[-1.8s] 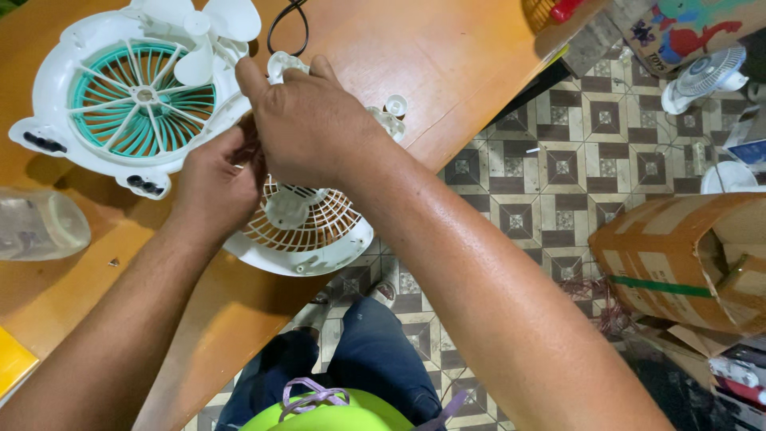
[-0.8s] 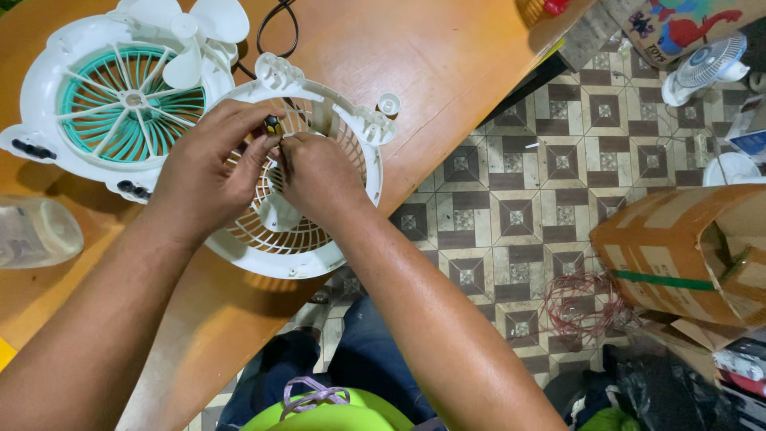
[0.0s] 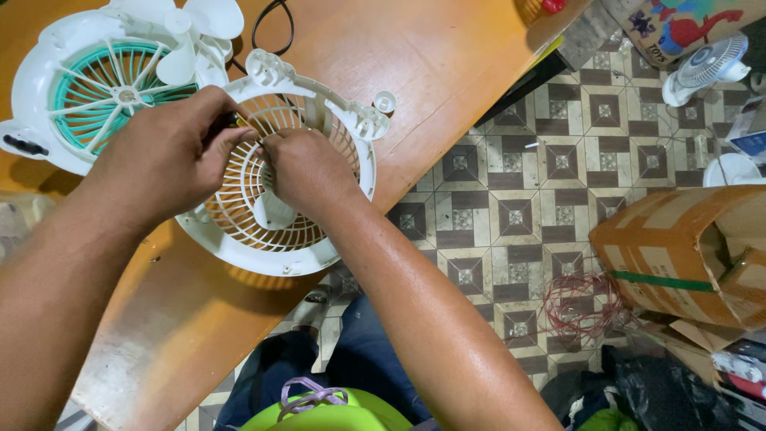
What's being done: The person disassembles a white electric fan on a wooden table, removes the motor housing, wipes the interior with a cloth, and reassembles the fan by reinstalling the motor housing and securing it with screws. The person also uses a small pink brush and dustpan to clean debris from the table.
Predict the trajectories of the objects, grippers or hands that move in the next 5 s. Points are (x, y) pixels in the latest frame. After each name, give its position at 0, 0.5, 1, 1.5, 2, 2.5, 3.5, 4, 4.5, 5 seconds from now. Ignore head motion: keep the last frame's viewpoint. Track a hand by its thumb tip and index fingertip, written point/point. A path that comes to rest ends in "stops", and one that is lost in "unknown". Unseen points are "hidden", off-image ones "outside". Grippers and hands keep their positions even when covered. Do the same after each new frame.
yellow and black screwdriver: (245, 126) (253, 129) (249, 114) (249, 123) (256, 125) (246, 120) (252, 116) (263, 117) (253, 117) (259, 126)
left hand: (250, 135)/(234, 118) (269, 148)/(270, 108) (269, 122)/(240, 131) (262, 148)/(253, 113) (261, 150)/(248, 99) (265, 133)/(242, 127) (276, 123)/(233, 133) (265, 127)/(267, 95) (270, 131)/(235, 108) (278, 142)/(235, 135)
right hand: (268, 158)/(273, 161) (281, 170)/(272, 161) (278, 167)/(276, 160) (269, 159)/(270, 157) (266, 154)/(273, 160) (259, 154)/(272, 162) (274, 153)/(282, 143) (265, 150)/(267, 147) (282, 162)/(277, 158) (274, 153)/(266, 146)

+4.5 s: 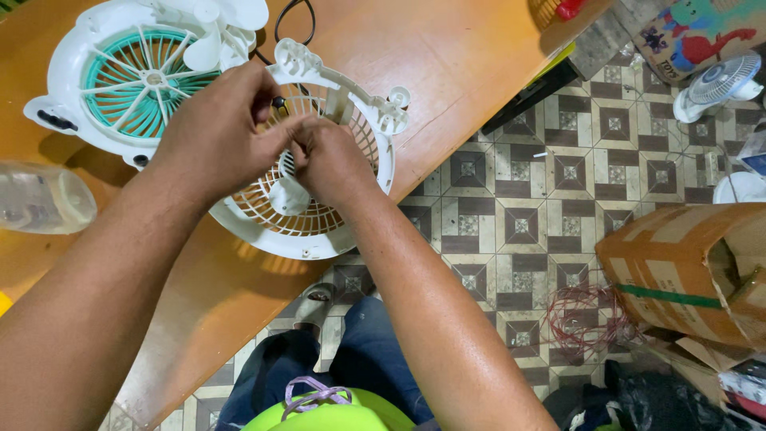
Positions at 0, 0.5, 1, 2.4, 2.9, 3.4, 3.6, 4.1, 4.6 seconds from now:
white rear fan grille with motor: (294, 162) (297, 163) (300, 163) (283, 165) (283, 165) (266, 173) stops
yellow and black screwdriver: (281, 111) (285, 120) (285, 125) (185, 121) (188, 292) (218, 296) (210, 257) (172, 281) (156, 328)
white slotted motor housing cover: (290, 183) (292, 184) (293, 187) (297, 179) (285, 177) (272, 160) (251, 146) (133, 195) (117, 247)
left hand: (299, 124)/(268, 101) (305, 136)/(264, 128) (304, 140)/(288, 122) (178, 96)/(177, 135) (187, 200)/(195, 210) (219, 192)/(230, 207) (196, 205)/(222, 225) (160, 245)/(189, 253) (142, 261)/(154, 250)
right hand: (304, 157)/(298, 153) (297, 148)/(290, 141) (294, 148)/(291, 141) (312, 197)/(300, 133) (327, 177)/(271, 137) (319, 178)/(266, 116) (295, 171)/(252, 98) (158, 238)/(171, 160) (134, 291)/(157, 216)

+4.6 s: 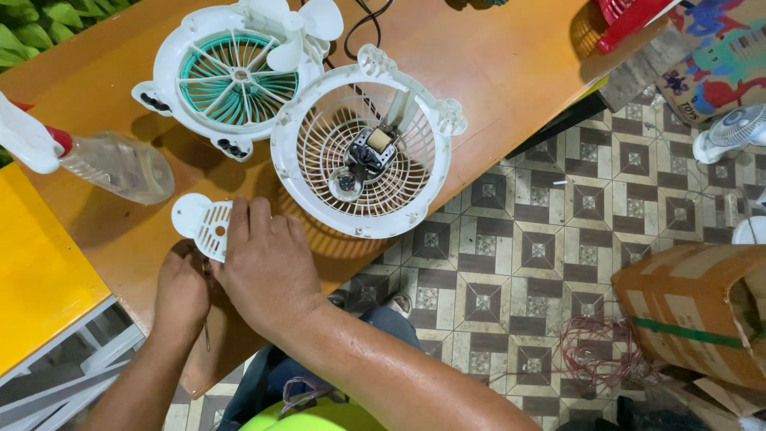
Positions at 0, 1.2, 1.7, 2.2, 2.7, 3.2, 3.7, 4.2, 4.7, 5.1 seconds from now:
white rear fan grille with motor: (360, 151) (360, 151) (419, 138) (473, 121) (468, 110) (452, 92) (445, 107) (430, 114) stops
yellow and black screwdriver: (206, 321) (224, 243) (234, 261) stops
white slotted motor housing cover: (209, 227) (299, 216) stops
left hand: (204, 253)/(214, 245) (223, 248)/(189, 215) (313, 200)/(313, 203) (360, 175)/(361, 180) (368, 157)/(359, 162) (370, 142)/(357, 145) (376, 146)/(357, 150) (379, 205)/(366, 197) (402, 224)/(373, 198) (408, 217)/(372, 197)
right hand: (216, 270)/(241, 203) (293, 262)/(324, 246) (440, 264)/(441, 267) (541, 222)/(536, 224) (543, 145)/(538, 147) (526, 84)/(527, 83) (526, 102)/(531, 86) (533, 103)/(538, 84) (526, 92)/(528, 82) (528, 98)/(532, 77)

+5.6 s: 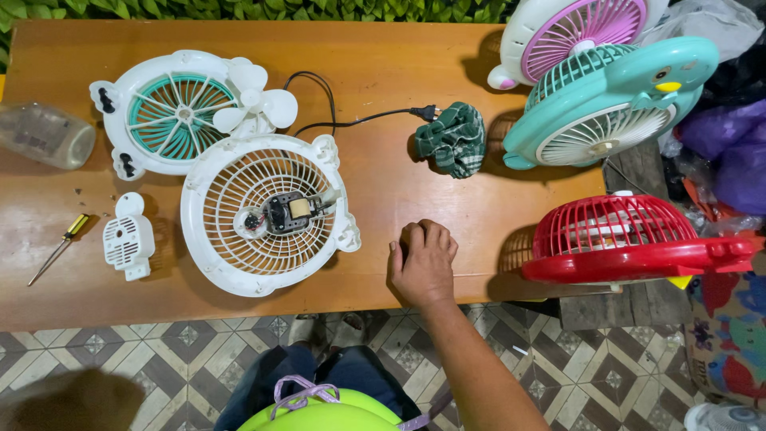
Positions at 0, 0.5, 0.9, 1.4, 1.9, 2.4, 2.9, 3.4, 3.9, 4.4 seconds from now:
white rear fan grille with motor: (264, 213) (264, 213) (264, 213) (271, 217) (281, 210) (276, 212) (273, 215) stops
green checked cloth: (450, 140) (450, 140) (438, 134) (362, 171) (227, 228) (231, 169) (230, 175) (242, 159) (306, 175) (341, 172)
left hand: (137, 329)/(149, 336) (117, 299)/(138, 317) (121, 258)/(150, 290) (207, 248)/(216, 250) (222, 256)/(232, 253) (213, 254)/(217, 247) (209, 254)/(215, 250) (208, 242)/(201, 244) (221, 238)/(212, 224) (224, 242)/(205, 215)
right hand: (395, 247)/(409, 230) (394, 237)/(404, 227) (423, 163)/(452, 125) (359, 190)/(383, 171) (233, 248)/(236, 217) (228, 206)/(211, 168) (241, 202)/(229, 174) (263, 166)/(251, 143) (318, 186)/(316, 174) (278, 163)/(274, 148)

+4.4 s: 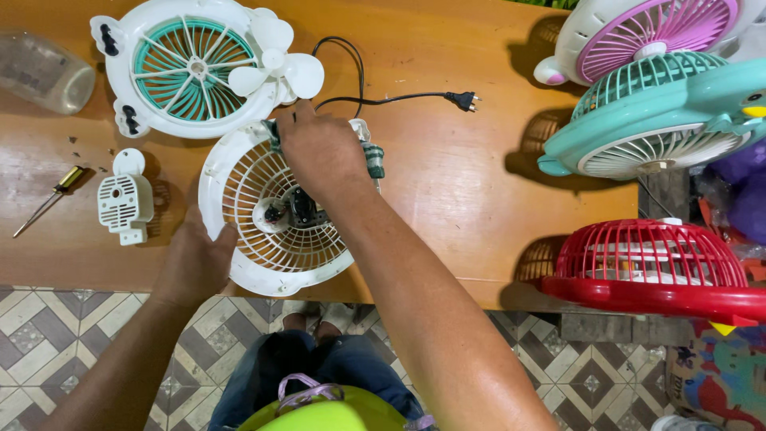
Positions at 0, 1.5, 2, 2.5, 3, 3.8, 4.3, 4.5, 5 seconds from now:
white rear fan grille with motor: (287, 206) (288, 218) (294, 216) (293, 220) (307, 223) (308, 227) (311, 220) (324, 215) (328, 216)
green checked cloth: (365, 158) (360, 189) (412, 209) (385, 244) (350, 294) (358, 271) (238, 248) (260, 263) (277, 175)
left hand: (234, 225)/(215, 192) (231, 242)/(203, 191) (238, 239)/(227, 224) (241, 245)/(222, 213) (253, 250)/(236, 230) (257, 249)/(243, 225) (223, 254)/(234, 232) (235, 245)/(255, 247) (259, 236)/(268, 233)
right hand: (303, 145)/(300, 127) (362, 202)/(379, 160) (415, 220)/(427, 185) (381, 273)/(398, 233) (346, 315)/(355, 282) (344, 309)/(352, 274) (249, 296)/(255, 267) (272, 282)/(274, 260) (297, 201)/(300, 159)

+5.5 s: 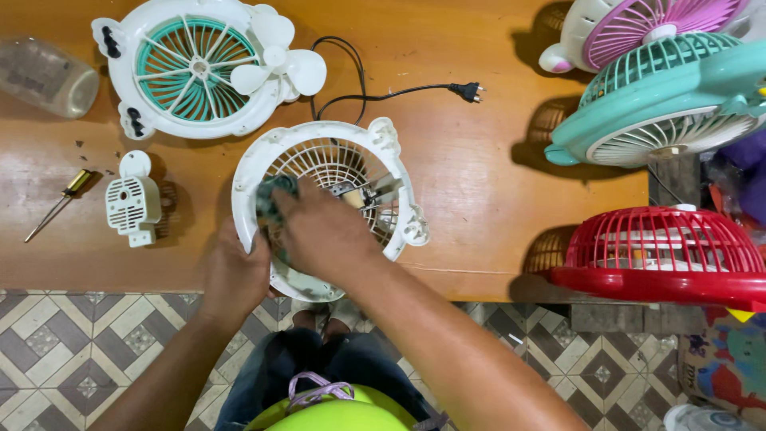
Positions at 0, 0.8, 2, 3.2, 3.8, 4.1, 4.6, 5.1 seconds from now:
white rear fan grille with motor: (323, 207) (324, 211) (312, 204) (296, 181) (298, 186) (288, 181) (303, 180) (307, 183)
green checked cloth: (275, 200) (338, 125) (327, 101) (357, 141) (352, 99) (313, 147) (313, 232) (361, 260)
left hand: (266, 232)/(259, 221) (275, 236)/(263, 218) (264, 226)/(253, 211) (217, 190)/(226, 198) (216, 192)/(222, 173) (180, 199)/(216, 211) (198, 196)/(229, 207) (231, 223)/(238, 228)
right hand: (287, 231)/(284, 202) (371, 160)/(349, 119) (350, 125)/(348, 106) (378, 164)/(366, 144) (378, 127)/(373, 109) (238, 151)/(235, 140) (237, 245)/(237, 222) (277, 281)/(278, 272)

